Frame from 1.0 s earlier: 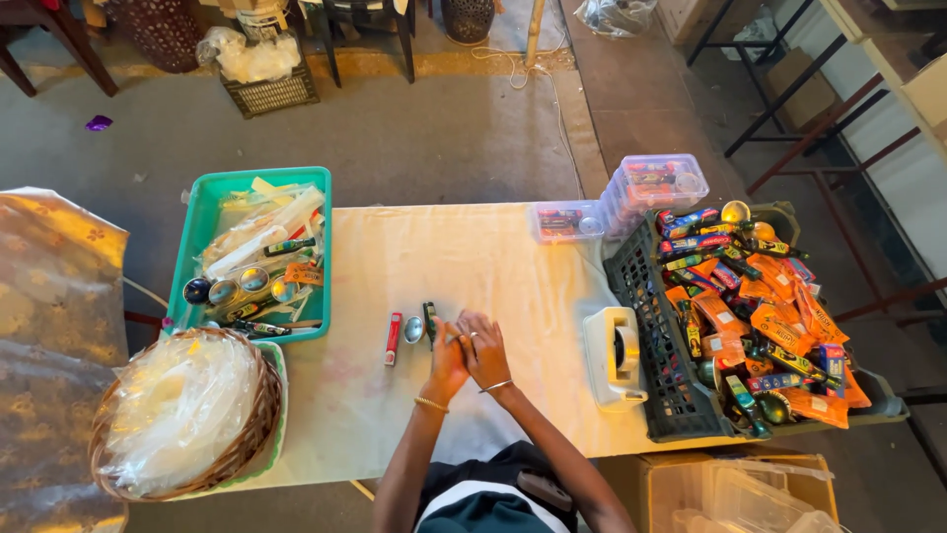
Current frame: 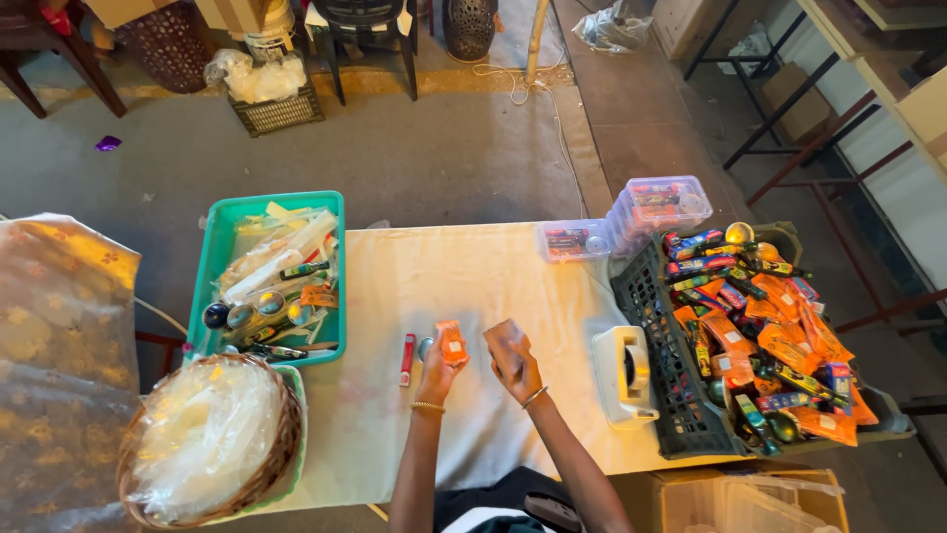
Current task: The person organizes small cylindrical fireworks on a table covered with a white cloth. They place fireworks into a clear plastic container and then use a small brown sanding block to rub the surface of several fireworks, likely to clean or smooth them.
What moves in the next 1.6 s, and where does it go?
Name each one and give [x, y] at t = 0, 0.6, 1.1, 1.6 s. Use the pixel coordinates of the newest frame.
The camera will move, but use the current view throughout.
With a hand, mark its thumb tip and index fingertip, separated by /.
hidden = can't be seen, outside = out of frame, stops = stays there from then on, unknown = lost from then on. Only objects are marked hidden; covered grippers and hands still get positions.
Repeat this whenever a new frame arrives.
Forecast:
small orange packet: [451, 343] [453, 330] [462, 370] [466, 373]
small flat brown block: [505, 345] [485, 345] [468, 345] hidden
left hand: [439, 328]/[454, 325] [425, 328]/[456, 325] [459, 333]/[493, 347] [450, 341]/[479, 352]
right hand: [516, 337]/[505, 332] [438, 372]/[441, 341] [467, 353]/[465, 335] [469, 353]/[466, 332]

